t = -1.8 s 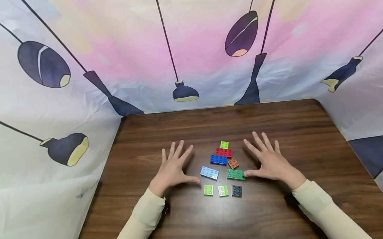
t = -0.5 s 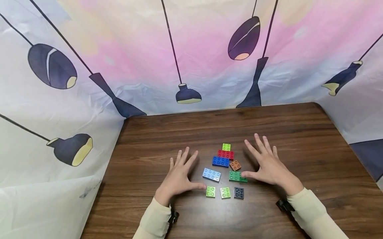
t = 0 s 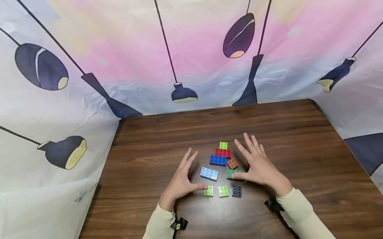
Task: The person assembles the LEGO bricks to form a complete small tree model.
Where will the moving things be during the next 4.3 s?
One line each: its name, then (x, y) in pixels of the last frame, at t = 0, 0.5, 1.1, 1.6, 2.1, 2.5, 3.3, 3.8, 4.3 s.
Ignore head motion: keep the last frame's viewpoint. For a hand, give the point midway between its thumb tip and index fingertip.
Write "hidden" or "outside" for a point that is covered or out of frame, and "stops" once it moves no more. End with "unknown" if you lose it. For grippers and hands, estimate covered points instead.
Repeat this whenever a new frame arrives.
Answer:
lime green square brick: (209, 191) (209, 191) (209, 191) (209, 190) (209, 187) (209, 186) (210, 183) stops
lime green square brick: (223, 191) (223, 191) (223, 191) (222, 190) (223, 191) (223, 185) (222, 180) (221, 177) (218, 177)
left hand: (198, 169) (198, 175) (204, 191) (206, 193) (208, 190) (208, 189) (209, 189) stops
right hand: (229, 159) (216, 168) (213, 182) (217, 196) (219, 196) (219, 191) (215, 184) (215, 181) (213, 181)

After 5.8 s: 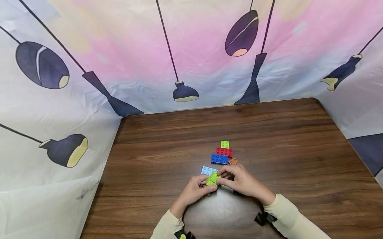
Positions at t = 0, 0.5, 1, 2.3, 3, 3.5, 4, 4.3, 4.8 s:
right hand: (212, 180) (211, 181) (211, 181) (211, 183) (211, 183) (225, 188) (226, 192) (230, 196) (233, 197)

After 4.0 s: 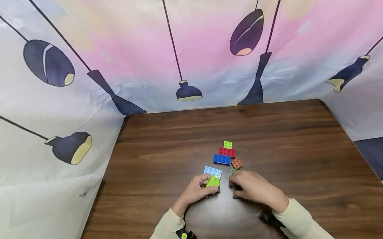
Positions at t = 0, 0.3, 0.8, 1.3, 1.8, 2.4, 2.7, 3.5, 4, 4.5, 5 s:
black square brick: (238, 189) (240, 192) (239, 194) (237, 190) (233, 187) (232, 184) (229, 178) (222, 175) (219, 177) stops
right hand: (229, 192) (233, 196) (235, 198) (233, 194) (228, 188) (227, 185) (225, 180) (219, 175) (216, 179) stops

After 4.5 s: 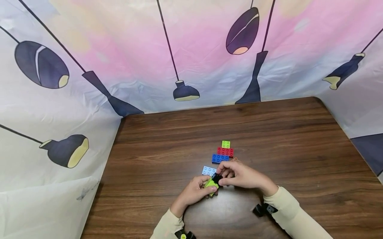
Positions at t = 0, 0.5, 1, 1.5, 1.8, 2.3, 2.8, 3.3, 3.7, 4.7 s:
lime green square brick: (209, 187) (209, 186) (209, 186) (209, 186) (209, 187) (209, 187) (210, 188) (209, 188) (209, 190) (211, 195)

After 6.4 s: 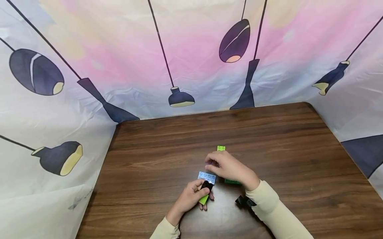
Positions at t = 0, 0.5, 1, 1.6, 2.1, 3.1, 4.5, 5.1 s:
light blue rectangular brick: (207, 177) (207, 177) (205, 177) (206, 174) (203, 169) (200, 174) stops
left hand: (205, 192) (206, 193) (206, 193) (206, 191) (204, 187) (204, 184) stops
right hand: (200, 168) (201, 181) (202, 183) (204, 177) (203, 173) (200, 177) stops

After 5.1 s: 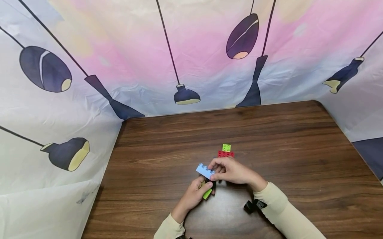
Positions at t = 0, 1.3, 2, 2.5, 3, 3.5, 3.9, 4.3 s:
right hand: (205, 176) (204, 177) (204, 178) (205, 179) (205, 179) (209, 172) (224, 167) (231, 176)

